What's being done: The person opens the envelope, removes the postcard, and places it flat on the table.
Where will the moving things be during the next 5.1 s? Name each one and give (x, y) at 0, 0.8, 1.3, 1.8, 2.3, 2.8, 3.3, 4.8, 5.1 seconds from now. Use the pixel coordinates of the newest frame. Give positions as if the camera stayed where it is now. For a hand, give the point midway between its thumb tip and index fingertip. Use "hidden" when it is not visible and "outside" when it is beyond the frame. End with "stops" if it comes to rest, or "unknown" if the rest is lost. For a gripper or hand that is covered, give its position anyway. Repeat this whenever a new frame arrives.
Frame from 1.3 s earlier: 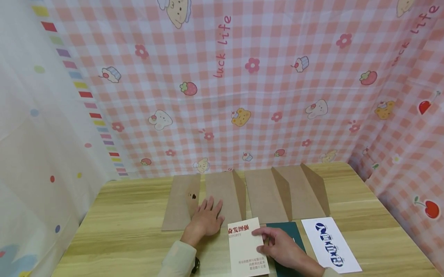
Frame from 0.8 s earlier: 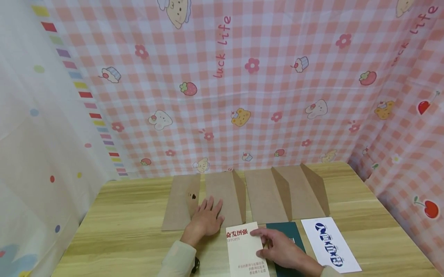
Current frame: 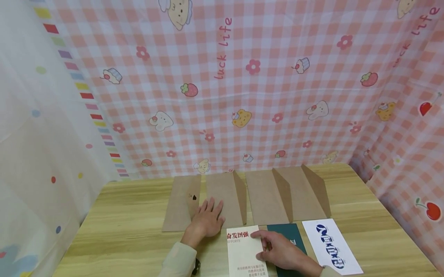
right hand: (250, 242) (249, 241) (249, 242) (249, 242) (249, 242) (248, 241) (243, 228) (224, 207) (220, 205)

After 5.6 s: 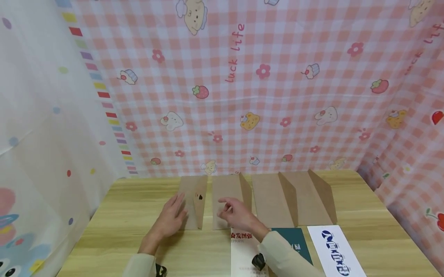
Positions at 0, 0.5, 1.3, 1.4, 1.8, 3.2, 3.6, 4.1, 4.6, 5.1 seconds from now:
left hand: (186, 198) (187, 204) (190, 208) unknown
right hand: (217, 204) (209, 205) (197, 210) (197, 210) (199, 211) (204, 210) (208, 209) (213, 208) (210, 204) (211, 201)

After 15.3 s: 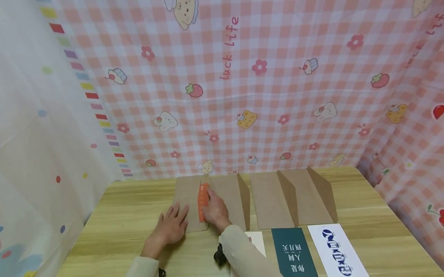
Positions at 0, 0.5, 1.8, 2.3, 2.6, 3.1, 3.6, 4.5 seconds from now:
right hand: (206, 194) (206, 194) (209, 195) (211, 196) (212, 196) (214, 196) (215, 196) (219, 197)

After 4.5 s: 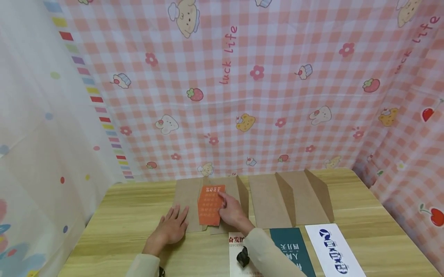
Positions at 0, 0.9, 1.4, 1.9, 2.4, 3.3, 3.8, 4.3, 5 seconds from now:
orange postcard: (210, 205) (215, 205) (216, 205) (217, 207) (214, 215) (209, 240) (205, 254) (204, 259) hidden
right hand: (218, 198) (222, 197) (224, 197) (224, 199) (222, 206) (215, 229) (213, 243) (212, 249) unknown

